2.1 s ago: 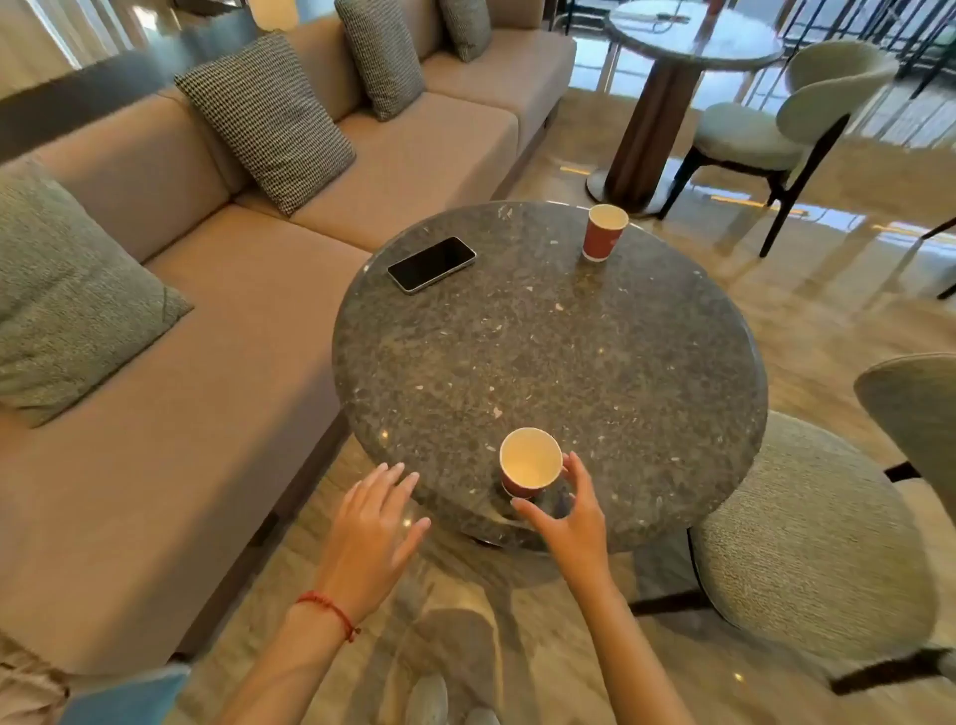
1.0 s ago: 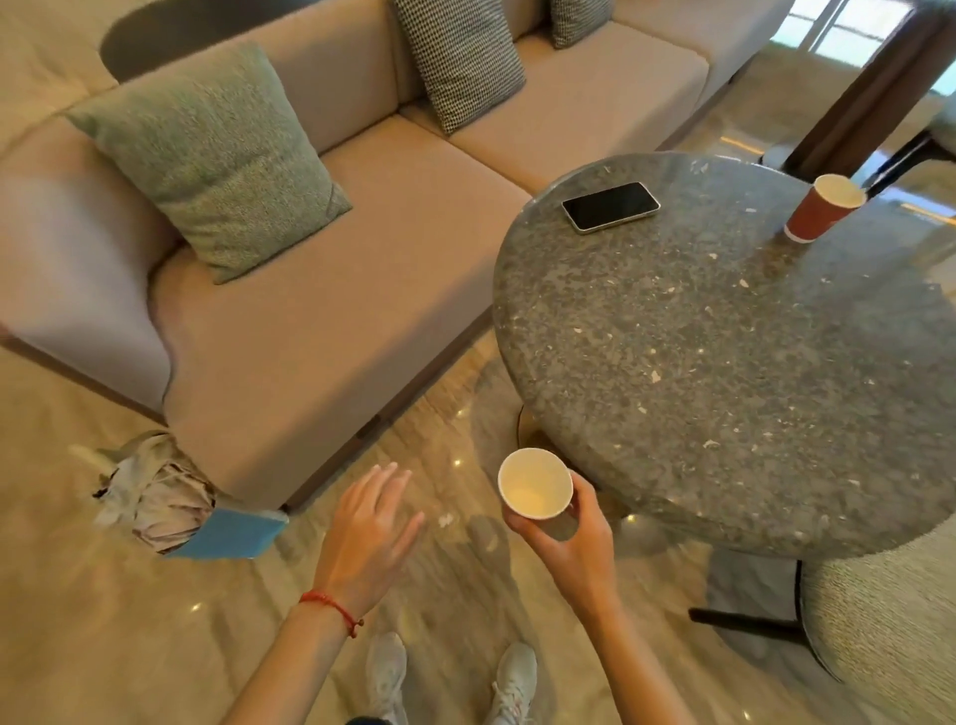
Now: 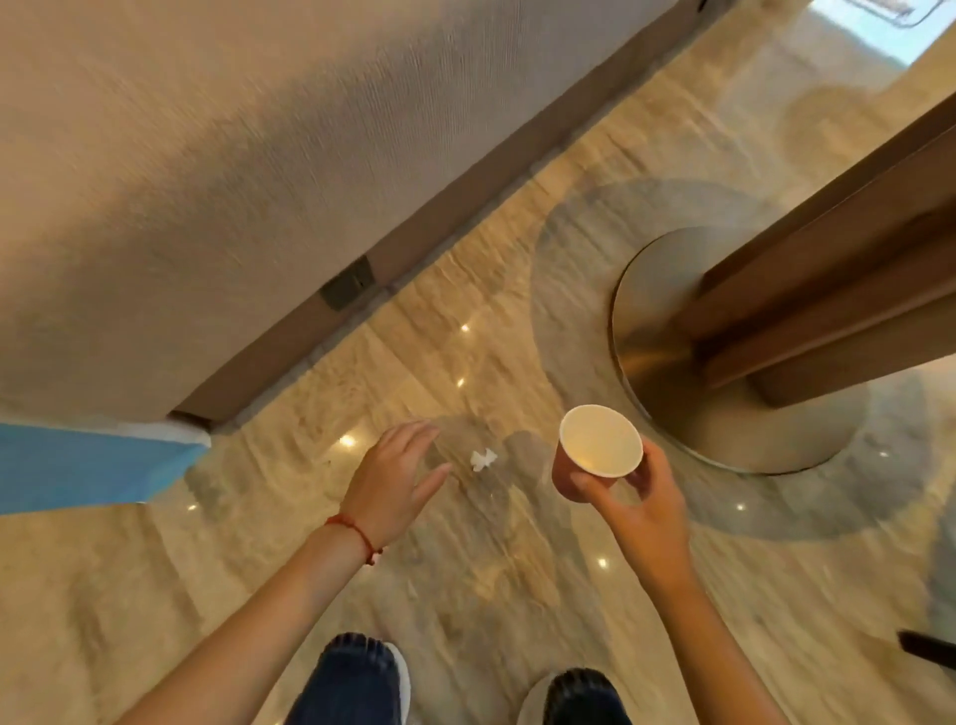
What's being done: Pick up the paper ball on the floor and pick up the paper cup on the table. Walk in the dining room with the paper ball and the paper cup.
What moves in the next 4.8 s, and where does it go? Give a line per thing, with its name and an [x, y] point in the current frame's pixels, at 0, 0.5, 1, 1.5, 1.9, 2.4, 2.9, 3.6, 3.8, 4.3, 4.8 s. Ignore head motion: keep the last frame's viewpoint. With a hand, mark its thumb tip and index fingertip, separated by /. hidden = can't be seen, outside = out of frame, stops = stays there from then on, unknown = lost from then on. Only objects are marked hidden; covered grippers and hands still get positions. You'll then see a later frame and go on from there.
crumpled white paper ball: [482, 460] [491, 455] [464, 451] [289, 501] hidden hidden hidden hidden hidden hidden hidden
red paper cup: [595, 451] [598, 451] [595, 460] [838, 514] hidden hidden hidden hidden hidden hidden hidden
left hand: [449, 463]/[437, 430] [487, 462]/[487, 449] [472, 459]/[468, 450] [333, 516]/[329, 467] unknown
right hand: [573, 482]/[614, 428] [583, 465]/[613, 432] [582, 485]/[611, 435] [800, 643]/[830, 394] unknown

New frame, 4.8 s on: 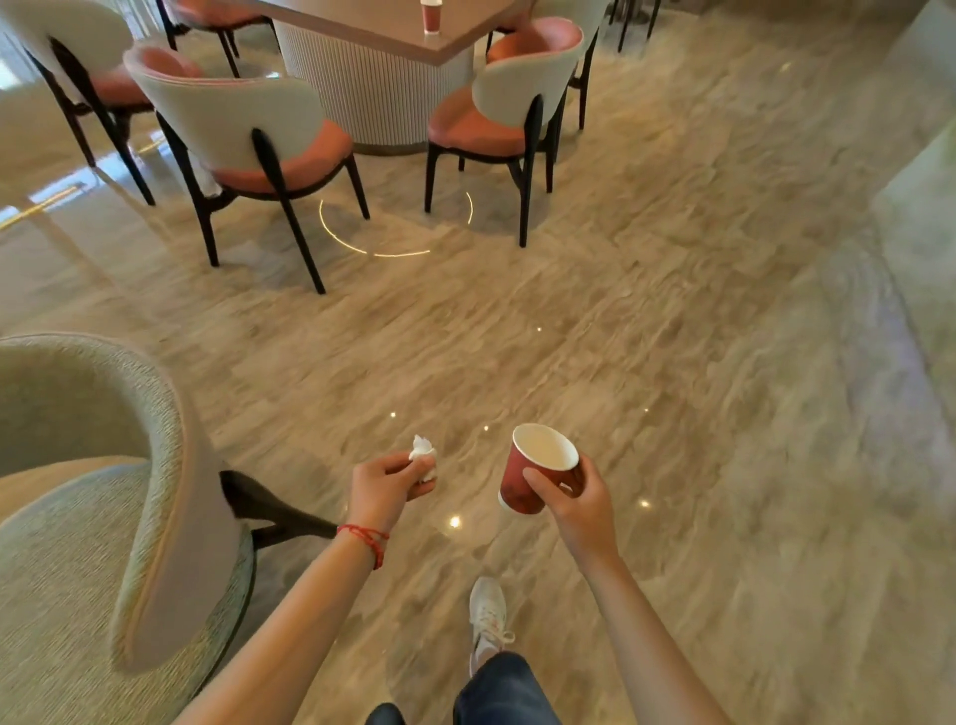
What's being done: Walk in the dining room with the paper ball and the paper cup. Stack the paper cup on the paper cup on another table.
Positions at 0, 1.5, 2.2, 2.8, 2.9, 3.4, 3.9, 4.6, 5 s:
crumpled white paper ball: [423, 453] [435, 30] outside outside outside outside outside outside outside
red paper cup: [536, 468] [489, 26] outside outside outside outside outside outside outside
red paper cup: [432, 15] [432, 15] [432, 15] [432, 15] [432, 15] [432, 15] [432, 15] [414, 10] [365, 9]
left hand: [431, 457]/[433, 460] [441, 28]/[440, 34] outside outside outside outside outside outside outside
right hand: [526, 475]/[547, 446] [482, 26]/[495, 21] outside outside outside outside outside outside outside

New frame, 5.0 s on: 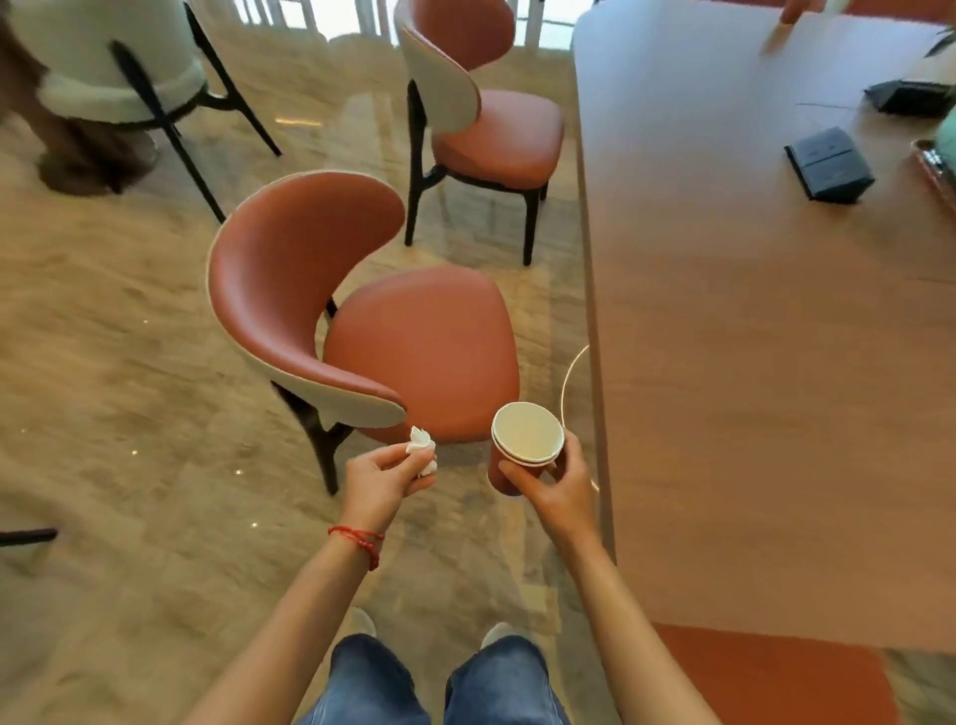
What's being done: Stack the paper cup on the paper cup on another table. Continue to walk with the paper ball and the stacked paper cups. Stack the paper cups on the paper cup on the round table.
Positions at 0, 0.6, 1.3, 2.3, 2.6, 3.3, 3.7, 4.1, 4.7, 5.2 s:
crumpled white paper ball: [423, 447] [32, 460] outside outside outside outside outside outside outside outside
red paper cup: [527, 433] [145, 406] outside outside outside outside outside outside outside outside
red paper cup: [512, 466] [140, 445] outside outside outside outside outside outside outside outside
left hand: [433, 449]/[433, 443] [48, 458]/[43, 455] outside outside outside outside outside outside outside outside
right hand: [497, 469]/[533, 424] [125, 452]/[149, 395] outside outside outside outside outside outside outside outside

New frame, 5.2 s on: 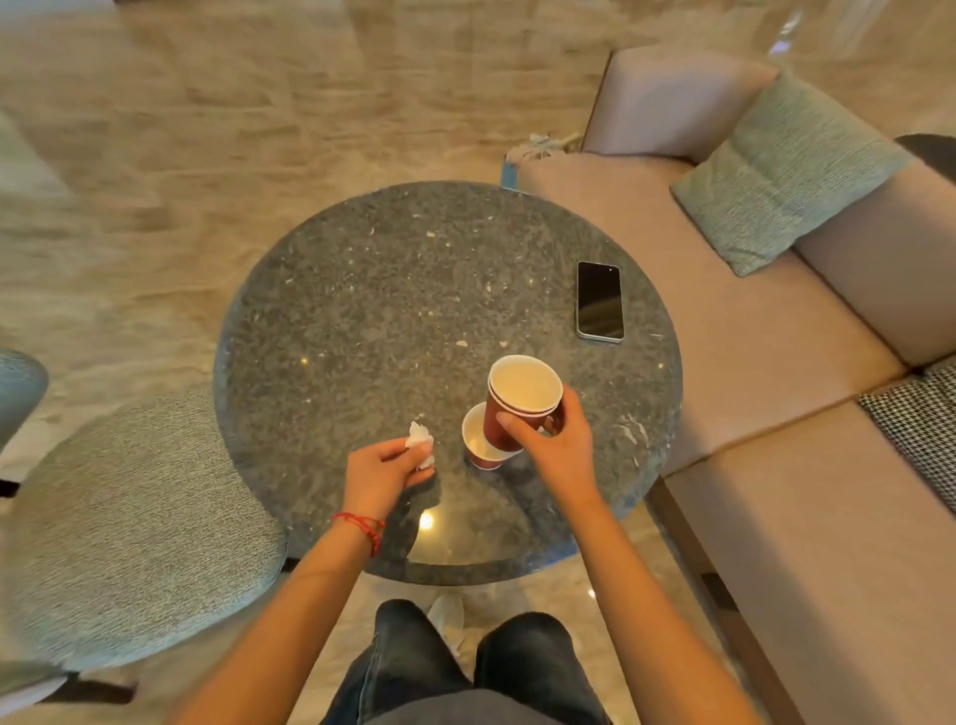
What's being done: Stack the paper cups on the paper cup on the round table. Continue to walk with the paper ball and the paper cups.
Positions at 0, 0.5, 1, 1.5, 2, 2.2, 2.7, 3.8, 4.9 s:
crumpled white paper ball: [420, 439] [414, 452] [414, 461] [485, 448] [589, 481] [650, 550] outside hidden hidden
red paper cup: [524, 386] [501, 411] [501, 422] [581, 432] [698, 553] [763, 670] outside hidden hidden
red paper cup: [509, 422] [497, 441] [500, 453] [571, 461] [667, 571] [723, 677] outside hidden hidden
red paper cup: [484, 438] [484, 438] [484, 438] [558, 474] [647, 570] [696, 670] outside hidden hidden
left hand: [429, 445]/[428, 438] [423, 455]/[418, 447] [423, 463]/[423, 458] [495, 452]/[492, 447] [595, 492]/[596, 484] [652, 563]/[656, 564] outside unknown
right hand: [500, 420]/[535, 381] [480, 445]/[511, 397] [479, 458]/[511, 410] [552, 466]/[594, 430] [643, 557]/[706, 561] [698, 652]/[771, 680] outside unknown

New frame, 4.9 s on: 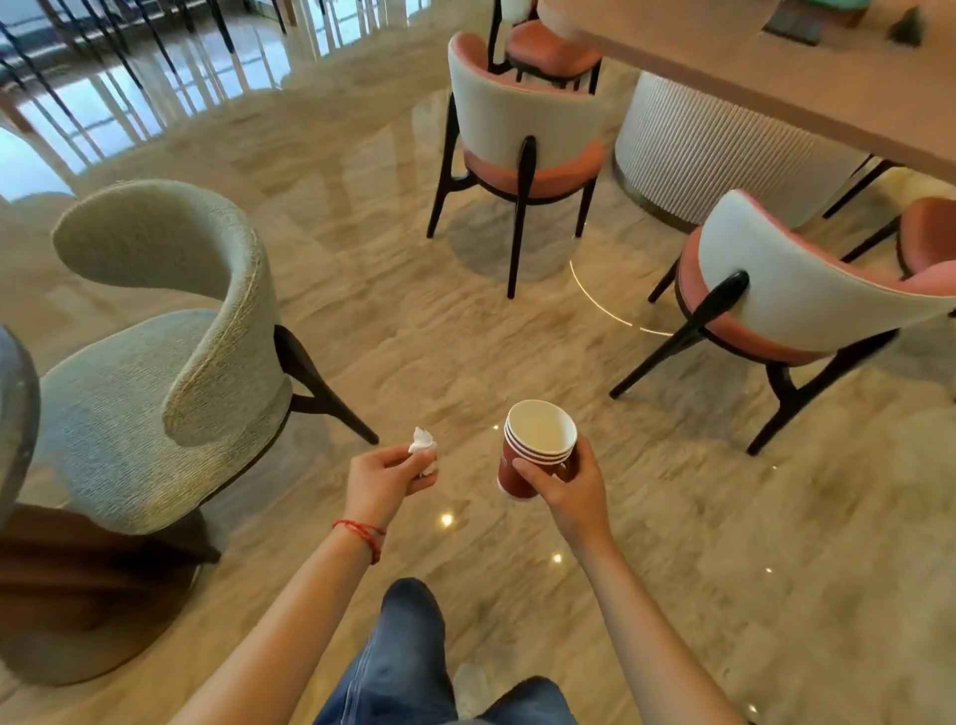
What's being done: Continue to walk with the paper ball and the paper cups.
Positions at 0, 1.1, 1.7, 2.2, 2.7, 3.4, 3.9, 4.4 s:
crumpled white paper ball: [423, 447] [418, 155] [332, 106] [245, 60] [174, 34] outside outside outside
red paper cup: [541, 428] [477, 125] [377, 76] [296, 32] [202, 1] outside outside outside
red paper cup: [533, 456] [478, 140] [382, 88] [302, 44] [212, 12] [12, 46] outside outside
red paper cup: [518, 475] [473, 159] [384, 107] [305, 61] [221, 29] [32, 61] outside outside
left hand: [432, 446]/[432, 445] [425, 155]/[425, 156] [340, 105]/[339, 104] [252, 61]/[251, 59] [178, 30]/[177, 34] outside outside outside
right hand: [513, 464]/[544, 427] [468, 145]/[477, 126] [378, 97]/[378, 76] [297, 50]/[296, 31] [212, 17]/[204, 3] [22, 53]/outside outside outside

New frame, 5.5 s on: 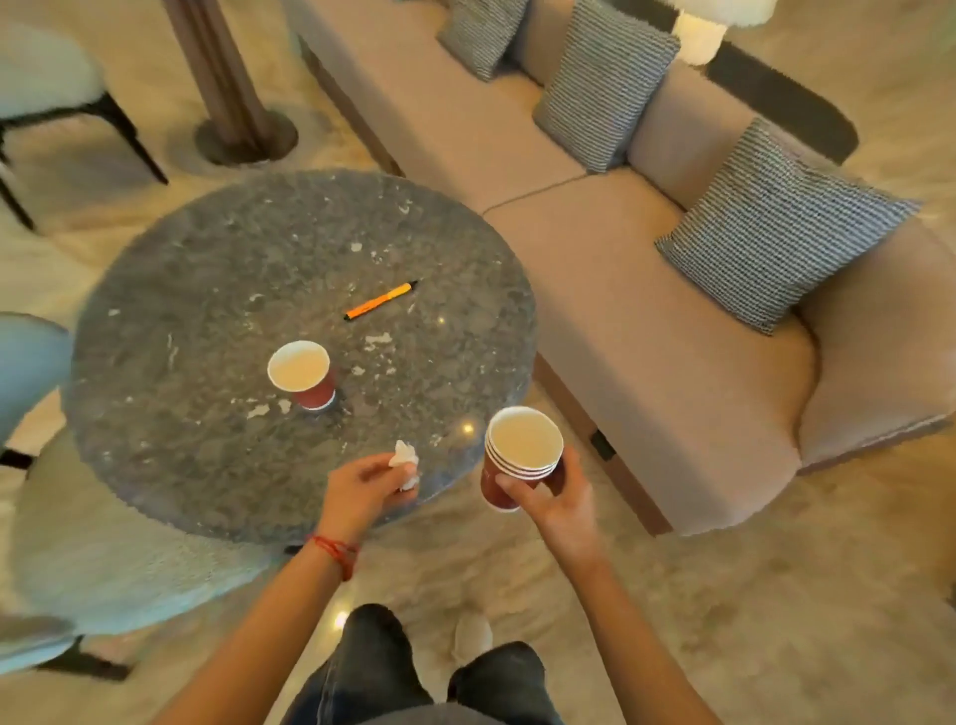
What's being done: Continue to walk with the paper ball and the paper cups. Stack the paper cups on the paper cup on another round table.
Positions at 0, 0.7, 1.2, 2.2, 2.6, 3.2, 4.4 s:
crumpled white paper ball: [405, 460] [248, 412] [222, 404] [168, 443] [122, 597] outside hidden
red paper cup: [524, 438] [333, 323] [289, 323] [250, 357] [147, 451] outside hidden
red paper cup: [517, 469] [335, 351] [293, 350] [262, 382] [178, 469] outside hidden
red paper cup: [503, 487] [327, 372] [292, 363] [262, 390] [183, 476] outside hidden
red paper cup: [303, 375] [303, 375] [303, 375] [257, 406] [196, 492] outside hidden
left hand: [412, 467]/[412, 461] [262, 415]/[258, 410] [234, 406]/[230, 397] [180, 441]/[176, 438] [137, 588]/[132, 586] outside unknown
right hand: [495, 481]/[530, 433] [320, 366]/[336, 319] [277, 365]/[294, 313] [246, 409]/[249, 352] [175, 506]/[151, 450] outside unknown

